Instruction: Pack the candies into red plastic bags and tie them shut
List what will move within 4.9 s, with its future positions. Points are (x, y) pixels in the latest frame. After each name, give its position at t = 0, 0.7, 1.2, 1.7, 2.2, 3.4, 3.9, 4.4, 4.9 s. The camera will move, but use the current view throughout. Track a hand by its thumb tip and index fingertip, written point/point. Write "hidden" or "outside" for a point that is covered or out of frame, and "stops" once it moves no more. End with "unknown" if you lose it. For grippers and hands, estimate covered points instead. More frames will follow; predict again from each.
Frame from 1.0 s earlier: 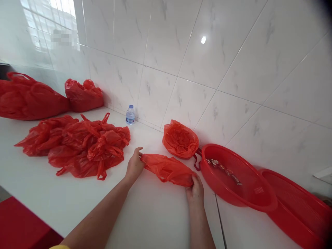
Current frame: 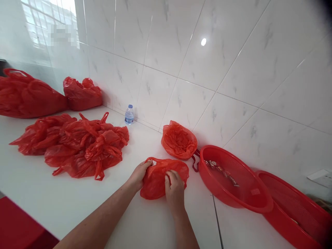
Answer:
red plastic bag: (162, 177) (161, 177) (165, 186) (162, 183) (160, 184) (161, 179) (164, 182) (165, 184) (168, 185)
red plastic colander basket: (234, 179) (234, 179) (234, 179) (234, 179) (234, 179) (255, 216) outside stops
handful of wrapped candies: (223, 172) (223, 172) (223, 172) (223, 172) (223, 172) (223, 172) outside outside outside
left hand: (153, 161)/(150, 166) (160, 176)/(157, 175) (161, 192)/(166, 188) (153, 175)/(160, 160) (149, 162)/(148, 163) (148, 161)/(147, 161) (151, 162)/(150, 163) (151, 162)/(150, 165) (153, 163)/(152, 165)
right hand: (169, 177)/(165, 172) (170, 182)/(172, 179) (178, 178)/(175, 173) (174, 178)/(173, 174) (177, 179)/(175, 177) outside/(232, 237) outside unknown

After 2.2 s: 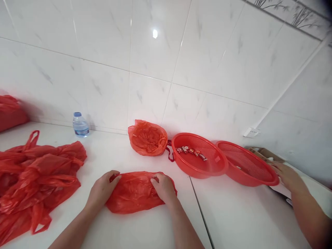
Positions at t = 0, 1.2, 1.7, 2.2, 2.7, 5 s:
red plastic bag: (137, 192) (138, 186) (141, 187) (143, 189) (144, 189) (146, 192)
red plastic colander basket: (199, 156) (218, 180) (235, 212) stops
handful of wrapped candies: (194, 152) (194, 152) (230, 224) (225, 220) (219, 216) (136, 195)
left hand: (119, 175)/(119, 175) (117, 173)/(117, 173) (120, 173)/(120, 175) (120, 174)/(121, 176) (121, 174)/(122, 176) (126, 177)/(126, 177)
right hand: (154, 178)/(152, 177) (208, 216)/(206, 205) (233, 222)/(230, 214) unknown

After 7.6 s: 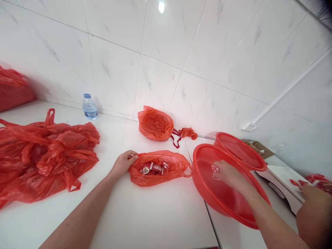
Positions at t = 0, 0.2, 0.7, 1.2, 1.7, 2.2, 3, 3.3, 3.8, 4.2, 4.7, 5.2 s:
red plastic bag: (158, 169) (158, 169) (156, 170) (158, 170) (161, 163) (172, 152) (157, 159) (159, 158) (161, 163) (156, 159) (155, 163) (154, 161)
handful of wrapped candies: (155, 168) (155, 168) (155, 168) (155, 168) (164, 164) hidden hidden hidden hidden hidden hidden hidden
red polka-dot wrapped candy: (216, 171) (201, 162) (161, 170) (162, 170) (166, 171) hidden hidden hidden hidden hidden hidden hidden
left hand: (139, 156)/(138, 157) (139, 156)/(138, 157) (138, 156)/(138, 157) (137, 155)/(136, 154) (142, 143)/(140, 142) (148, 115)/(146, 110) (144, 163)/(144, 149) (147, 145)/(149, 146) (154, 151)/(158, 147) (146, 144)/(148, 143) (147, 146)/(145, 150) (154, 148)/(151, 142)
right hand: (215, 172)/(218, 173) (199, 164)/(200, 161) (168, 171)/(166, 164) (188, 181)/(189, 169) (190, 155)/(187, 159) (210, 135)/(210, 130) (175, 156)/(181, 143) (178, 146)/(173, 145) (174, 147)/(170, 148) (173, 143)/(169, 145) (163, 143)/(154, 144) (155, 141)/(153, 143)

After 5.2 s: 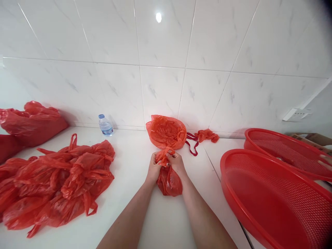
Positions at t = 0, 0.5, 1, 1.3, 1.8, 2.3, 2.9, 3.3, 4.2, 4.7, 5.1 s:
red plastic bag: (169, 176) (169, 178) (168, 179) (170, 179) (163, 172) (173, 172) (102, 148) (57, 163) hidden hidden hidden
left hand: (166, 160)/(162, 154) (160, 156)/(165, 156) (163, 158)/(167, 155) (162, 159)/(165, 151) (141, 158)/(144, 167) (178, 181)/(172, 160) (95, 152)/(95, 142) (75, 160)/(60, 158) unknown
right hand: (166, 153)/(165, 155) (171, 154)/(165, 154) (167, 162)/(168, 156) (171, 159)/(168, 155) (181, 158)/(178, 156) (177, 159)/(177, 156) (178, 160)/(177, 157) (178, 159)/(175, 157) (178, 159)/(174, 157) (177, 155)/(182, 144) (171, 159)/(177, 143)

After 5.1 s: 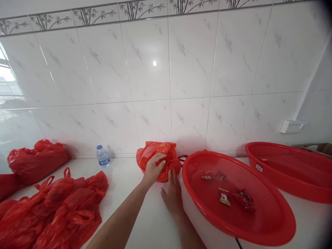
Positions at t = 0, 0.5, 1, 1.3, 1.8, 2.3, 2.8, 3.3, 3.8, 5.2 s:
red plastic bag: (164, 151) (131, 145) (125, 189) (121, 186) (127, 196) (129, 201) (151, 205) (159, 214) (148, 210) (152, 215)
red plastic bag: hidden (170, 177) (148, 239) outside (155, 195) hidden hidden hidden hidden hidden
left hand: (164, 160)/(166, 155) (112, 162)/(117, 156) (103, 202)/(107, 197) (130, 207)/(125, 194) (139, 218)/(147, 208) (140, 220)/(141, 201) (121, 209)/(125, 204) (149, 214)/(150, 212) (133, 202)/(135, 201) (137, 212)/(137, 214)
right hand: (166, 189)/(170, 170) (164, 187)/(169, 172) (162, 206)/(159, 205) outside/(147, 214) (154, 188)/(155, 182) (143, 222)/(152, 197) (174, 200)/(176, 202) (170, 200)/(170, 210) (163, 206)/(167, 198) (151, 222)/(146, 215)

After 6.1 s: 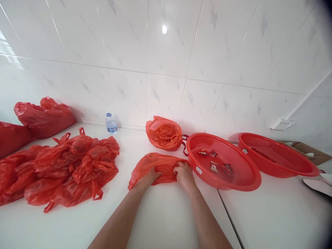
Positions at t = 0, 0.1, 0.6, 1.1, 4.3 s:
red plastic bag: (157, 169) (157, 168) (161, 172) (159, 169) (167, 173)
handful of wrapped candies: (217, 163) (217, 163) (217, 163) (217, 163) (256, 203)
left hand: (161, 172)/(160, 169) (158, 171)/(156, 169) (163, 180)/(166, 168) (155, 168)/(154, 161) (147, 160)/(148, 160)
right hand: (179, 174)/(173, 174) (179, 172)/(173, 171) (162, 160)/(167, 155) (163, 161)/(164, 154) (262, 206)/(255, 203)

